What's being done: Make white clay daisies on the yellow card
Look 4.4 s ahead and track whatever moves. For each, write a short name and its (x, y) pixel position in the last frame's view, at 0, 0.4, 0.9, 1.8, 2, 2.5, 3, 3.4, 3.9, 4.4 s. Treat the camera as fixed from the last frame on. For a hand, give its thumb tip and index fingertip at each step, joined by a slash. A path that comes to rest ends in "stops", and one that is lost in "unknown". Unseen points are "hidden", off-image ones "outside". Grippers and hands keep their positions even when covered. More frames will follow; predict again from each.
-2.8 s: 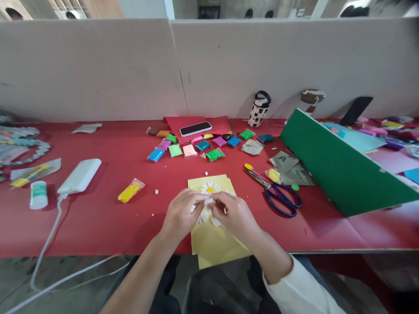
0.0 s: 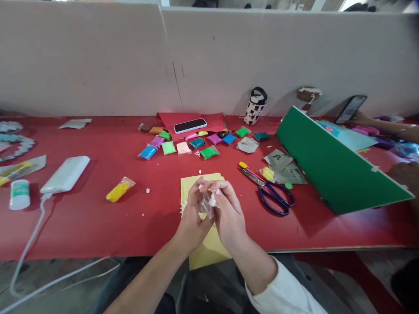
plastic bag of white clay: (208, 203) (205, 206) (195, 204) hidden hidden (196, 209) (199, 213) (197, 208) (197, 214) (199, 215)
left hand: (215, 207)/(206, 181) (216, 205)/(214, 198) (205, 204)/(198, 187) (202, 213)/(209, 191) (207, 211)/(204, 184) (202, 204)/(195, 209) (204, 207)/(200, 211) (204, 203)/(200, 208) (204, 207)/(202, 213) (206, 210)/(202, 217)
right hand: (216, 189)/(214, 194) (218, 184)/(217, 187) (205, 202)/(203, 192) (196, 234)/(201, 235) (198, 223)/(199, 227) (202, 215)/(201, 211) (205, 220)/(198, 214) (207, 214)/(203, 209) (203, 217)/(197, 214) (205, 220)/(199, 218)

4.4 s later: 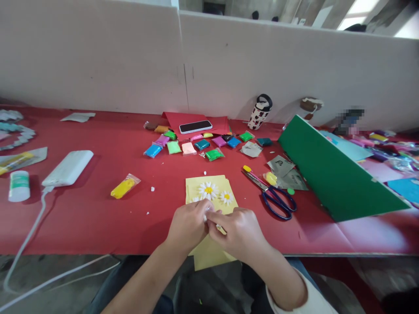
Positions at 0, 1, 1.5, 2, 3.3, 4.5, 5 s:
plastic bag of white clay: (206, 215) (178, 207) (164, 204) stops
left hand: (213, 210)/(209, 217) (179, 182)/(179, 166) (165, 186)/(194, 173) (177, 189)/(210, 179) (171, 189)/(203, 177) (175, 189)/(205, 177) (194, 189)/(208, 181)
right hand: (213, 220)/(206, 218) (228, 197)/(218, 195) (195, 244)/(184, 225) (195, 249)/(190, 225) (197, 247)/(186, 233) (191, 246)/(187, 226) (214, 207)/(205, 212)

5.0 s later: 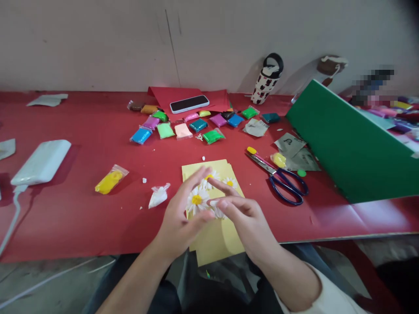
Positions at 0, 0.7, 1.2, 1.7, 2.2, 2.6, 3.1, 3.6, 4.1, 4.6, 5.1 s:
small piece of white clay: (214, 205) (218, 208) (225, 216) (223, 210) (226, 211) (228, 211) (226, 207) (222, 211) (221, 212) (223, 214) (221, 210)
left hand: (189, 183)/(206, 170) (226, 221)/(223, 198) (226, 212)/(227, 213) (225, 210)/(225, 215) (223, 204)/(225, 212) (224, 205)/(228, 213) (221, 211)/(221, 202) (223, 214)/(224, 203) (223, 214)/(225, 209) (227, 216)/(229, 204) (223, 212)/(228, 205)
right hand: (216, 203)/(205, 208) (225, 205)/(223, 208) (224, 210)/(218, 210) (224, 207)/(220, 210) (221, 207)/(218, 204) (220, 207)/(217, 206) (225, 208)/(221, 205) (228, 210)/(226, 209) (229, 209)/(228, 210) (224, 214)/(219, 216) (226, 212)/(227, 201)

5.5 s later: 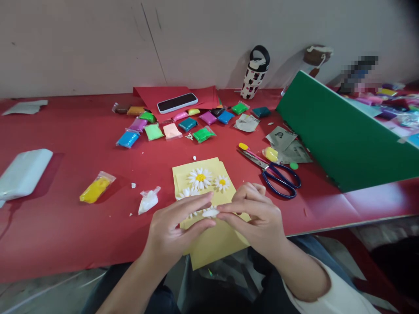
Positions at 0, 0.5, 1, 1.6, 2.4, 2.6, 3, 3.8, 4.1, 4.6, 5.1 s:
left hand: (214, 219)/(214, 199) (210, 216)/(212, 213) (219, 213)/(224, 216) (219, 221)/(217, 196) (216, 218)/(216, 211) (216, 218)/(215, 208) (214, 216)/(211, 208) (213, 214)/(211, 210) (214, 216)/(211, 200) (215, 219)/(210, 203) (205, 214)/(204, 207)

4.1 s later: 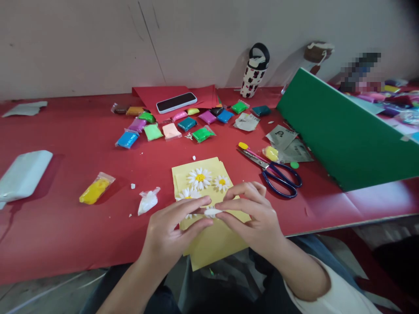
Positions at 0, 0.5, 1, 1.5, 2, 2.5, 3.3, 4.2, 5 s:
left hand: (213, 217)/(210, 201) (214, 220)/(210, 204) (204, 215)/(204, 208) (205, 217)/(202, 209) (208, 221)/(210, 216) (216, 224)/(213, 212) (213, 213)/(213, 206) (211, 213)/(210, 207) (209, 214)/(209, 210)

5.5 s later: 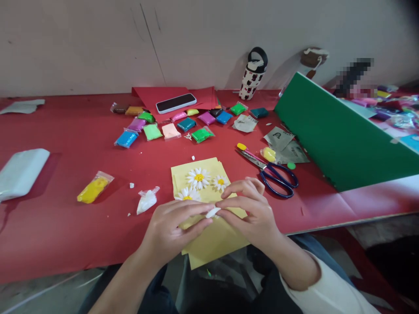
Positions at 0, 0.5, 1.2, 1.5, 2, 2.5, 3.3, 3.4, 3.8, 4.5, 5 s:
small piece of white clay: (213, 212) (211, 213) (212, 213) (212, 214) (204, 209) (210, 207) (207, 206) (207, 207) (208, 209) (208, 213) (205, 214)
left hand: (213, 219)/(215, 208) (214, 219)/(214, 208) (217, 212)/(220, 213) (215, 210)/(217, 212) (213, 211)/(215, 205) (210, 207)/(212, 205) (202, 209)/(203, 204) (202, 209)/(201, 205) (203, 209)/(205, 207) (207, 220)/(209, 204) (208, 217)/(209, 207)
right hand: (217, 206)/(216, 208) (216, 211)/(214, 211) (213, 213)/(212, 213) (214, 209)/(213, 211) (209, 206)/(209, 207) (208, 206)/(207, 206) (209, 211)/(210, 201) (212, 207)/(211, 205) (214, 208)/(212, 204) (214, 210)/(212, 212) (212, 211)/(211, 214)

